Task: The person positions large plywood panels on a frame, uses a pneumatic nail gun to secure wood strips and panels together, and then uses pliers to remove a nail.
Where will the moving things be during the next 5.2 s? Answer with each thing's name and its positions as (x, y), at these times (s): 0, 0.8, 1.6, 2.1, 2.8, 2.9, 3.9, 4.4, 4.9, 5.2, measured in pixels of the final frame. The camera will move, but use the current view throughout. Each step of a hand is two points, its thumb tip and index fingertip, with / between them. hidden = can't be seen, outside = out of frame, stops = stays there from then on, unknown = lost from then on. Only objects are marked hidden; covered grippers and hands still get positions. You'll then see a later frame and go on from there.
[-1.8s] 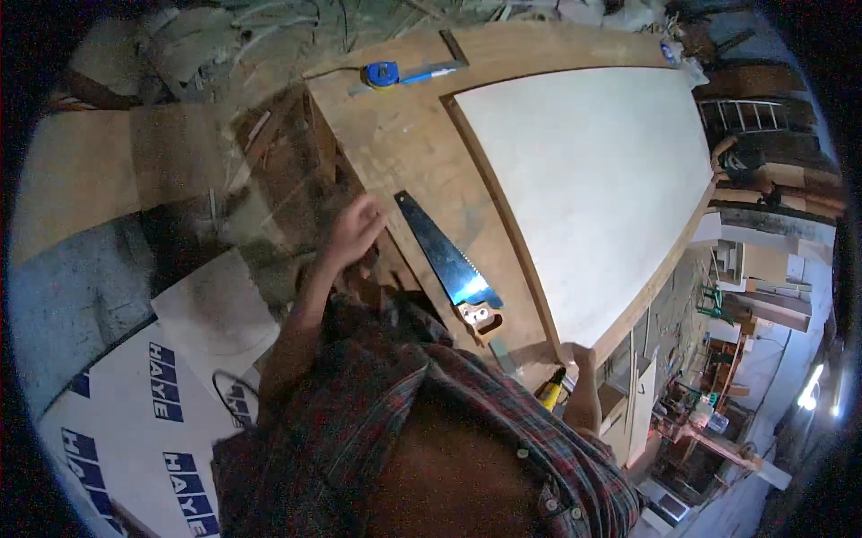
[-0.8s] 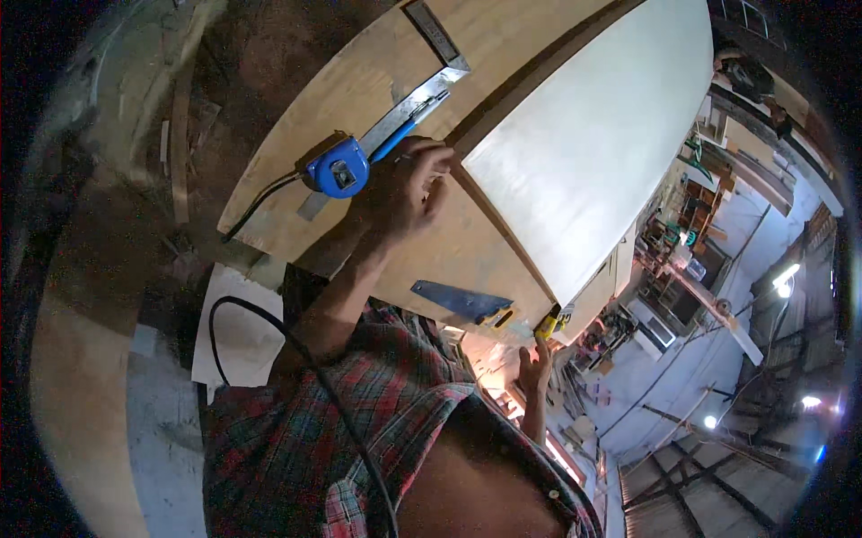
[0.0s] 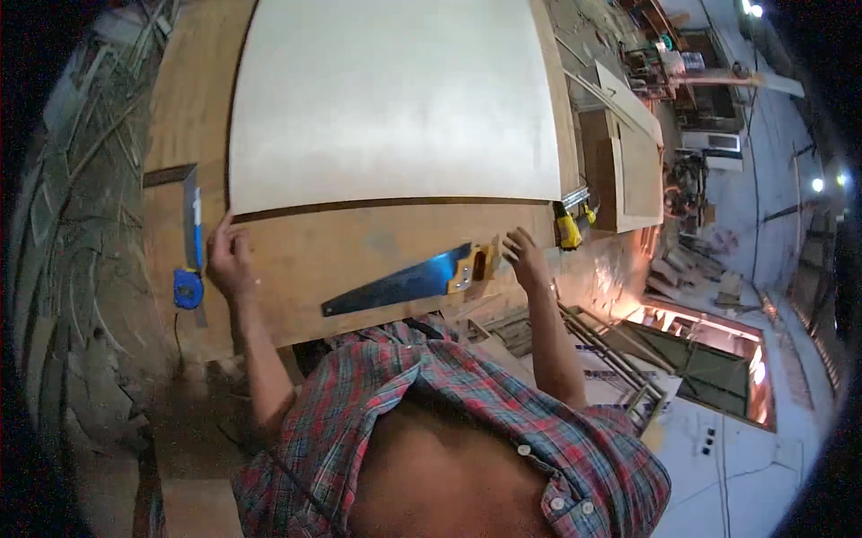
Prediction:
large white plywood panel: (397, 87) (406, 55) (421, 29) (428, 24) (411, 36) (415, 38) (445, 98) (478, 19) (481, 33) (465, 40)
left hand: (240, 228)/(232, 214) (234, 227)/(220, 219) (278, 188)/(306, 201) (271, 155)/(291, 176) (304, 187)/(322, 203) (303, 188)/(324, 205) (283, 181)/(290, 189) (270, 196)/(280, 218) (255, 195)/(265, 217) (240, 193)/(254, 217)
right hand: (520, 231)/(515, 225) (559, 182)/(550, 186) (578, 184)/(575, 189) (617, 180)/(615, 174) (550, 188)/(560, 184) (552, 186)/(560, 184) (532, 248)/(529, 241) (515, 238)/(516, 229) (515, 253)/(515, 247) (521, 257)/(520, 249)

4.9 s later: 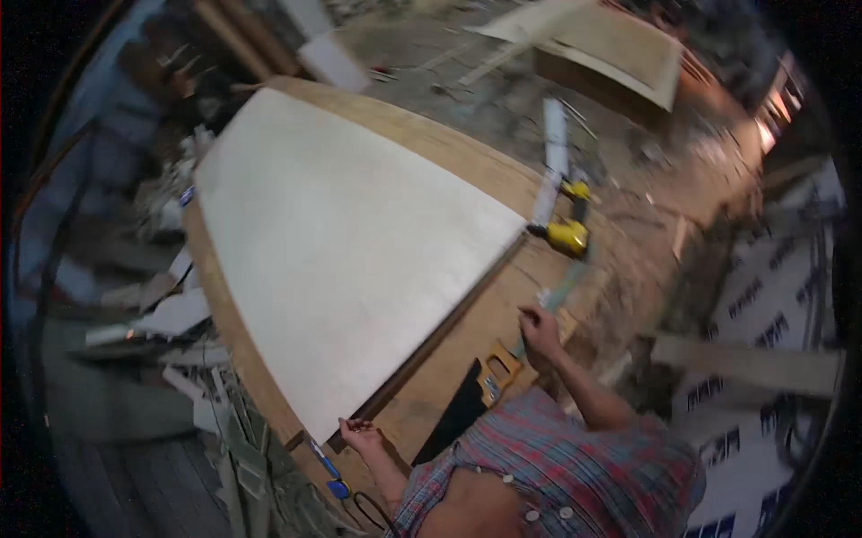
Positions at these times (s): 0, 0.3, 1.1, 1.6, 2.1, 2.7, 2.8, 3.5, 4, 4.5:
large white plywood panel: (337, 235) (344, 242) (343, 245) (363, 242) (367, 240) (366, 241) (367, 240) (380, 245) (414, 211) (420, 190)
left hand: (337, 414)/(350, 420) (333, 416)/(346, 423) (335, 415)/(348, 422) (335, 414)/(350, 419) (336, 417)/(351, 421) (339, 417)/(350, 421) (339, 417)/(349, 421) (378, 384)/(375, 387) (515, 252)/(506, 231) (516, 241)/(518, 226)
right hand: (524, 313)/(523, 307) (532, 310)/(532, 301) (527, 220)/(529, 215) (523, 224)/(523, 223) (524, 226)/(523, 223) (525, 226)/(524, 223) (524, 226)/(523, 224) (531, 223)/(532, 219) (542, 261)/(536, 257) (524, 247)/(520, 243)

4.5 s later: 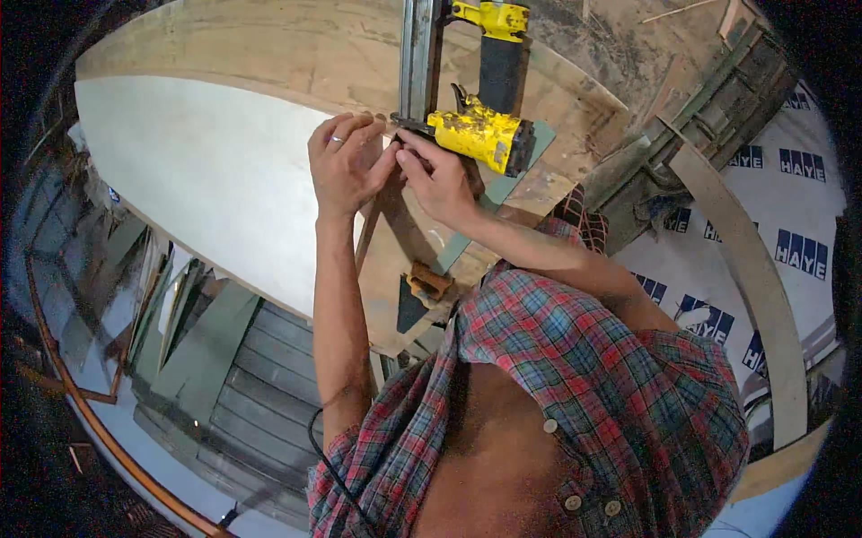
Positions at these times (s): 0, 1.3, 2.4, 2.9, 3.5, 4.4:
large white plywood panel: (215, 172) (223, 159) (215, 174) (249, 177) stops
black pincer pliers with orange bands: hidden hidden (137, 71) (137, 71) (329, 105) (399, 292)
left hand: (388, 143)/(380, 122) (393, 142)/(386, 130) (397, 137)/(373, 102) (404, 250)/(374, 244) (414, 326)/(405, 329) (336, 311)/(327, 304)
right hand: (405, 153)/(401, 130) (407, 152)/(401, 134) (468, 233)/(439, 201) (362, 138)/(326, 122) (309, 148)/(294, 167) (373, 346)/(369, 338)

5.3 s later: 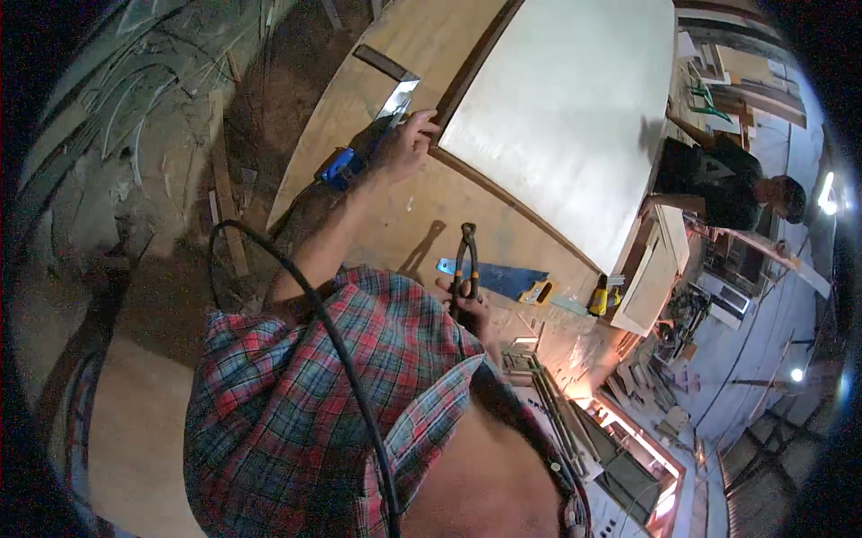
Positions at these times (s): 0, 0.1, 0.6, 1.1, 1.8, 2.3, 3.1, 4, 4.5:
large white plywood panel: (579, 114) (573, 109) (575, 107) (579, 108) (587, 116) (597, 106) (600, 120) (609, 128) (618, 133)
black pincer pliers with orange bands: (466, 269) (474, 257) (464, 220) (462, 219) (489, 177) (494, 170) (499, 171) (507, 177) (500, 185)
left hand: (420, 134)/(431, 111) (424, 137)/(435, 112) (435, 134)/(436, 119) (439, 127)/(434, 121) (477, 106)/(471, 115) (489, 106)/(483, 118) (511, 109)/(506, 122) (532, 122)/(524, 135) (551, 133)/(538, 147)
right hand: (461, 296)/(461, 287) (467, 284)/(468, 277) (460, 235)/(460, 230) (457, 234)/(457, 226) (503, 207)/(502, 183) (503, 188)/(504, 159) (510, 186)/(514, 177) (515, 190)/(523, 181) (506, 194)/(513, 191)

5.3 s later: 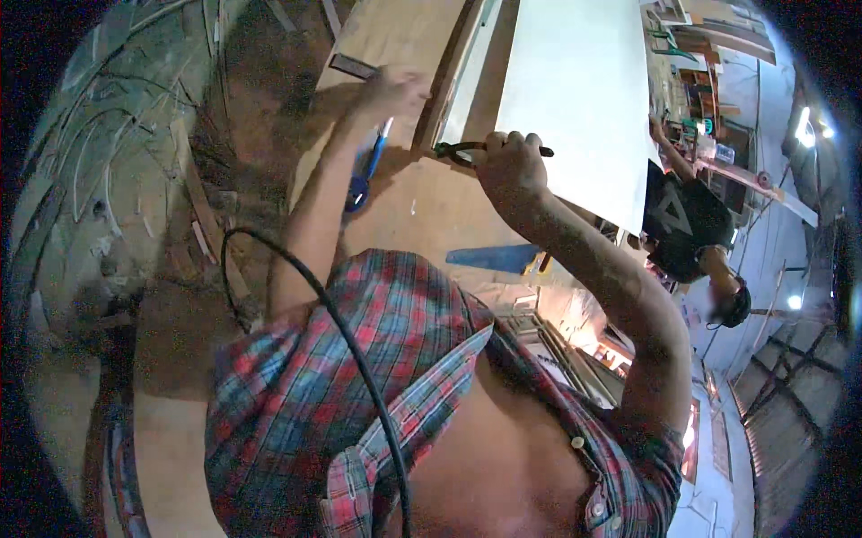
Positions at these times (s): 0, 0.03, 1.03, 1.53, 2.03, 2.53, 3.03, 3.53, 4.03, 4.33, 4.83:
black pincer pliers with orange bands: (485, 153) (485, 153) (486, 142) (484, 154) (488, 171) (460, 206) (517, 207) (517, 219) (463, 89) (504, 145) (505, 262)
left hand: (436, 88)/(439, 87) (422, 86)/(425, 86) (403, 123)/(405, 116) (418, 148)/(424, 127) (416, 150)/(418, 124) (421, 159)/(418, 126) (431, 159)/(423, 147) (420, 172)/(417, 162) (418, 149)/(414, 139) (421, 146)/(414, 149) (431, 138)/(423, 138)
right hand: (497, 168)/(498, 157) (498, 167)/(500, 155) (502, 149)/(492, 122) (507, 163)/(509, 158) (512, 180)/(505, 174) (455, 230)/(451, 227) (507, 243)/(503, 240) (548, 228)/(528, 218) (516, 77)/(497, 75) (542, 163)/(527, 159) (517, 289)/(508, 279)

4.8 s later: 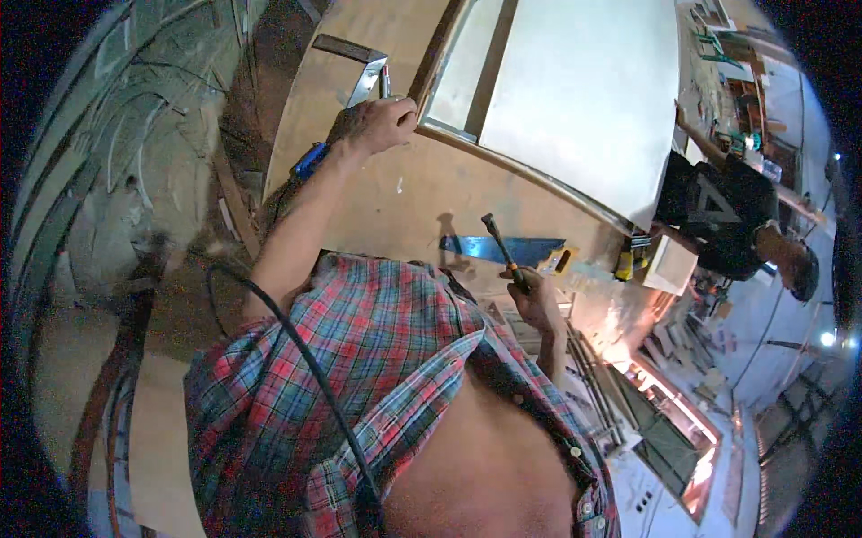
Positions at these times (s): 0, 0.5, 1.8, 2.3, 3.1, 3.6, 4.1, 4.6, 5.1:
black pincer pliers with orange bands: (505, 253) (493, 249) (358, 113) (358, 98) (358, 92) (364, 91) (352, 107) (356, 86) (360, 99)
left hand: (413, 111)/(407, 111) (399, 107)/(397, 101) (352, 82)/(368, 86) (297, 8)/(312, 12) (351, 12)/(369, 17) (420, 97)/(444, 108) (420, 113)/(435, 112) (418, 115)/(431, 108) (416, 118)/(431, 115)
right hand: (516, 284)/(507, 272) (485, 278)/(478, 261) (348, 94)/(365, 87) (349, 82)/(371, 83) (341, 79)/(365, 76) (346, 76)/(352, 77) (329, 90)/(344, 91) (340, 75)/(361, 83) (348, 95)/(363, 98)

